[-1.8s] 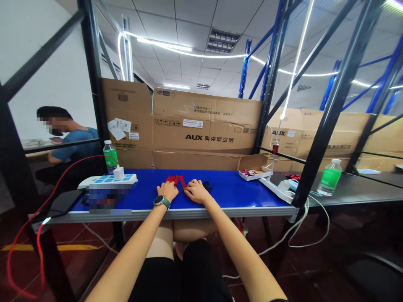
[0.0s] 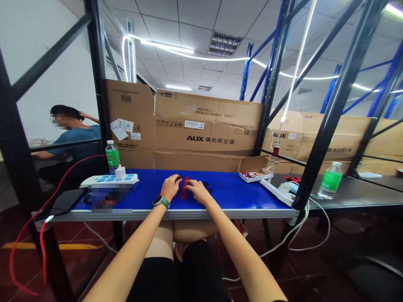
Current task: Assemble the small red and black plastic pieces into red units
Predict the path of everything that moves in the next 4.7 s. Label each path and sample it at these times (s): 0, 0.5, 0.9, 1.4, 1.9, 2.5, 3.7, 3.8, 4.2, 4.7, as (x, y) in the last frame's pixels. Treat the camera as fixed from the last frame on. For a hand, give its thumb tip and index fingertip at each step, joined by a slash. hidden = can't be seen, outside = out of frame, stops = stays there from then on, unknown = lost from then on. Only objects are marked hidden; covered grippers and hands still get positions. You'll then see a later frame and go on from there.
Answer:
red strap: (184, 188) (187, 183) (207, 184) (211, 173) (209, 189) (209, 187) (189, 187) stops
small black plastic buckle: (179, 179) (175, 178) (175, 176) (178, 177) (188, 183) (188, 185) hidden hidden hidden hidden
left hand: (181, 179)/(182, 180) (175, 176)/(177, 178) (175, 176)/(176, 178) (179, 177)/(181, 179) (184, 183)/(188, 182) (186, 186)/(189, 185) (188, 188)/(188, 186) (188, 188)/(188, 186) (188, 188)/(188, 187) (184, 187)/(185, 186)
right hand: (192, 189)/(183, 187) (186, 192)/(182, 193) (219, 176)/(218, 170) (212, 175)/(213, 169) (194, 184)/(192, 184) (193, 186)/(191, 188) (190, 186)/(191, 184) (190, 186)/(191, 186) (187, 189)/(189, 185) (186, 191)/(186, 187)

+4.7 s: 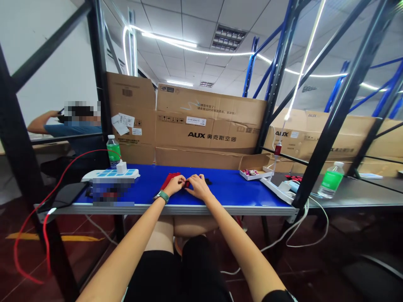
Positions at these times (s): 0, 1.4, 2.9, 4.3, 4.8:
small black plastic buckle: hidden hidden (207, 187) (190, 180) (190, 182)
right hand: (186, 188)/(187, 183) (195, 181)/(189, 179) (206, 191)/(208, 186) (192, 181)/(192, 179) (192, 182)/(191, 183)

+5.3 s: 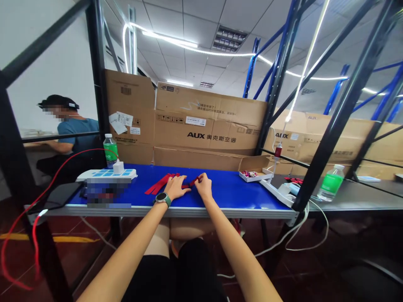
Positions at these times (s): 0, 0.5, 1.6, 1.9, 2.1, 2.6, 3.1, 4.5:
left hand: (190, 190)/(187, 181) (184, 189)/(184, 183) (185, 183)/(187, 183) stops
right hand: (198, 181)/(197, 179) (201, 179)/(199, 178) (189, 184)/(189, 186) (189, 184)/(187, 185) (190, 184)/(190, 187) (190, 183)/(190, 183) (190, 184)/(188, 185) (189, 181)/(190, 176)

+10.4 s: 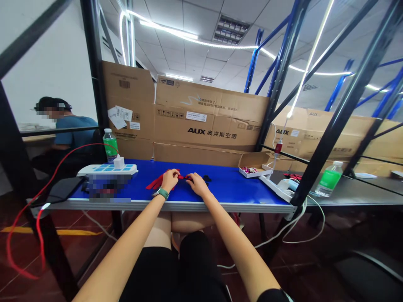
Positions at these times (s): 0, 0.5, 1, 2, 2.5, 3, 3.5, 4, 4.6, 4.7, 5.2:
red strap: (181, 177) (188, 178) (186, 173) (189, 171) stops
red strap: hidden (176, 172) (177, 174) (189, 187) (183, 178) (185, 183) (185, 180) (190, 183) stops
left hand: (177, 175)/(181, 175) (175, 178)/(178, 176) (177, 180)/(179, 179) (191, 186)/(188, 184) (183, 184)/(185, 180) (188, 185)/(189, 184) (185, 182)/(185, 181) (185, 183)/(189, 184) (185, 184)/(192, 186) (185, 186)/(193, 186) (182, 180)/(189, 181)
right hand: (188, 181)/(187, 177) (189, 182)/(190, 181) (191, 183)/(188, 176) (200, 177)/(204, 177) (204, 181)/(204, 178) (205, 180)/(203, 177) (204, 178)/(202, 178) (213, 177)/(212, 176) (202, 178)/(200, 178) (202, 177)/(200, 177) (196, 180)/(198, 179)

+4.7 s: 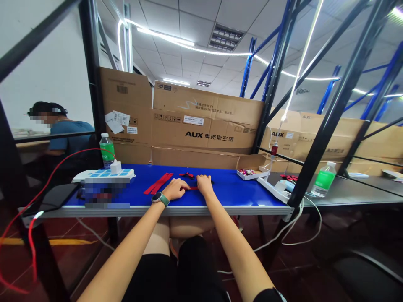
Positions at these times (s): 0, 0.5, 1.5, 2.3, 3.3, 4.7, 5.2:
red strap: (190, 189) (187, 189) (190, 189) (188, 189) (183, 186) (189, 181) (189, 181)
small black plastic buckle: hidden (194, 185) (191, 184) (186, 180) (177, 176) (187, 182) (187, 183)
left hand: (183, 190)/(191, 190) (180, 184)/(187, 185) (185, 188)/(187, 188) (188, 185)/(189, 181) (178, 177)/(177, 177) (186, 184)/(188, 183) (186, 183)/(189, 183)
right hand: (200, 181)/(198, 181) (194, 184)/(196, 182) (202, 180)/(202, 179) (191, 180)/(188, 178) (186, 188)/(184, 187) (190, 180)/(189, 177) (191, 182)/(189, 181)

